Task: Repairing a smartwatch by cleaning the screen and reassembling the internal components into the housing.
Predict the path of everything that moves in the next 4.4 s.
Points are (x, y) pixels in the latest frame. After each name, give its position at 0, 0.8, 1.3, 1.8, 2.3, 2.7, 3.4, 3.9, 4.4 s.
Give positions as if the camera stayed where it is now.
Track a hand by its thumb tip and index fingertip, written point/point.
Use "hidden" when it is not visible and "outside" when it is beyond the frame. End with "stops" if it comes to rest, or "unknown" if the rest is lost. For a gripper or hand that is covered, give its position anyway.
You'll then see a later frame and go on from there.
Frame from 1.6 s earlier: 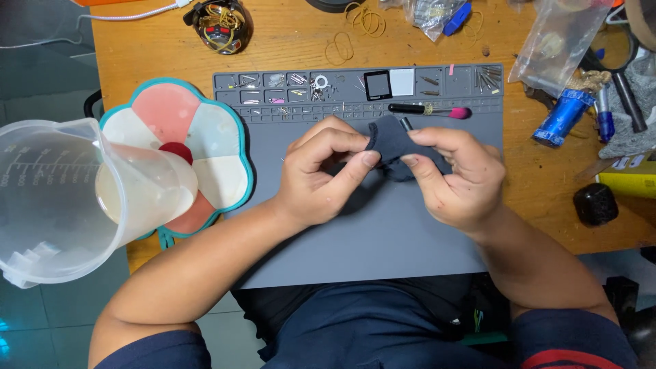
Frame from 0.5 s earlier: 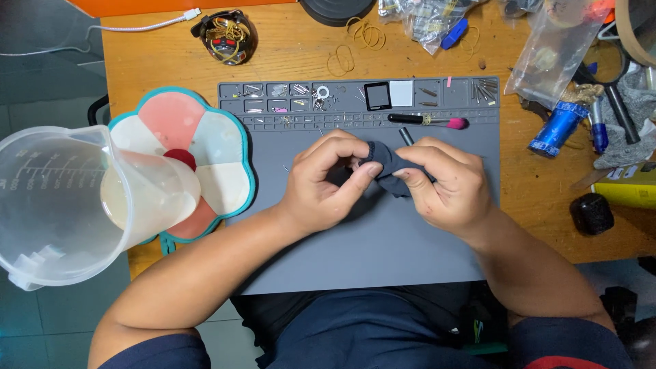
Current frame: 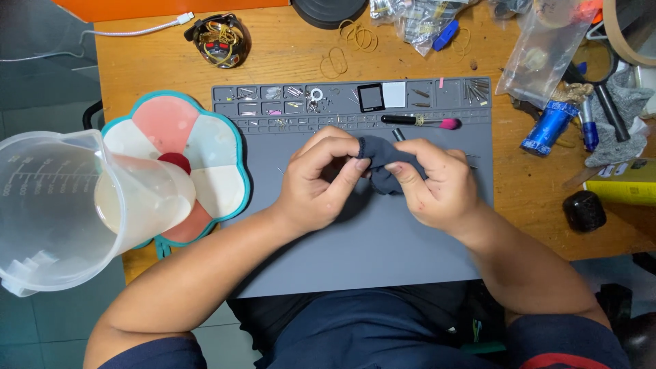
dark grey cleaning cloth: (384, 161) (403, 175) (400, 168) (391, 165) (437, 136) (438, 167) stops
maroon smartwatch housing: hidden hidden hidden hidden (365, 140) (373, 140) (399, 136) (388, 143) (385, 141)
smartwatch circuit board module: hidden hidden hidden hidden (367, 163) (367, 163) (367, 163) (362, 143) (363, 141)
left hand: (360, 155)/(365, 158) (378, 171)/(376, 169) (366, 179)/(381, 166) (371, 169)/(375, 158) (347, 141)/(349, 131) (356, 144)/(352, 136) (354, 191)/(359, 138) (369, 165)/(365, 108) (372, 163)/(366, 114)
right hand: (397, 158)/(395, 156) (375, 179)/(379, 173) (396, 157)/(389, 162) (388, 162)/(393, 165) (464, 125)/(459, 155) (417, 137)/(422, 100) (388, 153)/(410, 121) (387, 156)/(386, 139) (387, 156)/(382, 136)

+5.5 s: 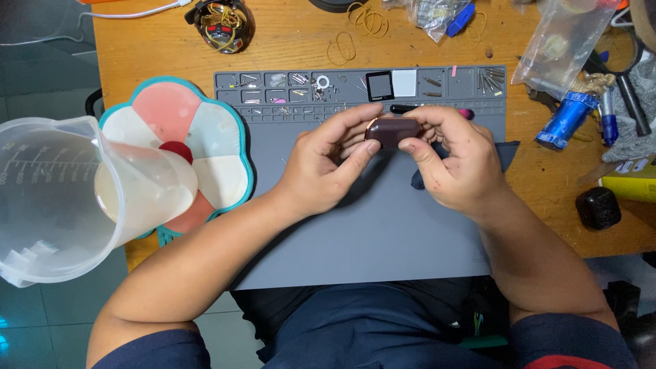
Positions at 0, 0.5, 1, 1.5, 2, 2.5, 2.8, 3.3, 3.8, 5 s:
maroon smartwatch housing: (394, 131) (391, 140) (388, 143) (388, 145) (385, 140) (375, 135) (375, 171) (370, 182) (361, 189) (361, 189)
smartwatch circuit board module: hidden hidden hidden hidden hidden (375, 133) (375, 171) (372, 180) hidden (369, 181)
left hand: (373, 144)/(377, 109) (379, 150)/(388, 129) (376, 152)/(385, 128) (375, 155)/(384, 127) (372, 141)/(384, 113) (373, 150)/(384, 108) (374, 187)/(383, 154) (368, 193)/(361, 173) (377, 165)/(354, 161) (348, 123)/(363, 106)
right hand: (410, 131)/(407, 115) (404, 140)/(407, 124) (403, 147)/(405, 125) (402, 156)/(405, 124) (407, 141)/(401, 104) (388, 151)/(380, 146) (422, 120)/(414, 100) (417, 101)/(410, 84) (387, 75)/(391, 47) (411, 82)/(407, 71)

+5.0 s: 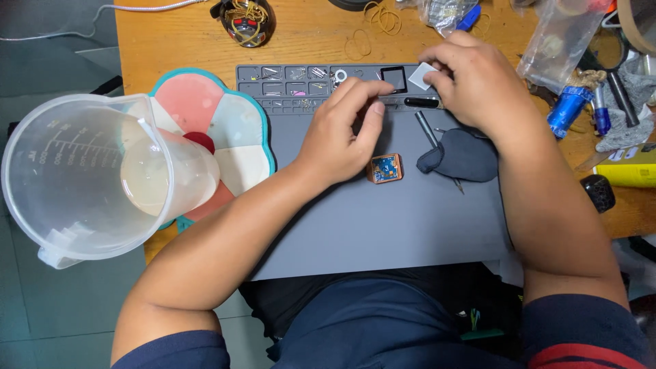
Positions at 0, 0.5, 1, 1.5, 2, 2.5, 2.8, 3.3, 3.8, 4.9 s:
dark grey cleaning cloth: (461, 156) (461, 156) (471, 135) (434, 84) (405, 103) (417, 119) (430, 128) (415, 136) (407, 129) (405, 137)
square display screen with white back: (423, 76) (417, 145) (403, 106) (399, 99) (401, 92) (417, 116) (433, 116) (428, 114) (399, 116) hidden
left hand: (377, 106)/(391, 90) (408, 155)/(427, 137) (391, 118)/(406, 84) (404, 117)/(390, 77) (398, 120)/(403, 86) (416, 148)/(425, 122) (415, 153)/(416, 137) (405, 140)/(412, 102) (404, 125)/(397, 123) (398, 127)/(392, 120)
right hand: (428, 73)/(423, 62) (429, 135)/(422, 134) (496, 135)/(465, 118) (468, 114)/(435, 84) (455, 137)/(407, 133) (413, 124)/(409, 126) (460, 90)/(444, 103) (432, 114)/(450, 107) (418, 118)/(417, 121) (414, 126)/(414, 110)

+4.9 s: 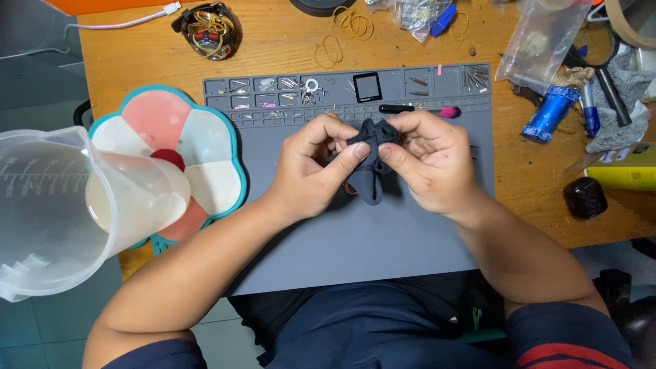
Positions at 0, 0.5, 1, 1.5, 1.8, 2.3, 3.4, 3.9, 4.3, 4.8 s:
dark grey cleaning cloth: (369, 156) (376, 156) (386, 154) (386, 158) (377, 155) (376, 158) (394, 156) (390, 161) (401, 125) (371, 134)
square display screen with white back: hidden (375, 134) (378, 138) (373, 136) (363, 133) (363, 134) (388, 135) (376, 140) (360, 127) (358, 138)
left hand: (362, 145)/(355, 138) (361, 146)/(353, 145) (362, 146)/(361, 141) (367, 150)/(365, 137) (357, 142)/(356, 135) (363, 144)/(358, 139) (362, 168)/(354, 125) (374, 163)/(372, 115) (369, 151)/(356, 107) (378, 160)/(371, 111)
right hand: (381, 142)/(380, 126) (385, 133)/(388, 139) (408, 125)/(406, 117) (395, 124)/(386, 136) (378, 136)/(373, 134) (375, 140)/(377, 144) (406, 120)/(393, 131) (401, 121)/(400, 110) (417, 115)/(420, 106) (385, 145)/(379, 132)

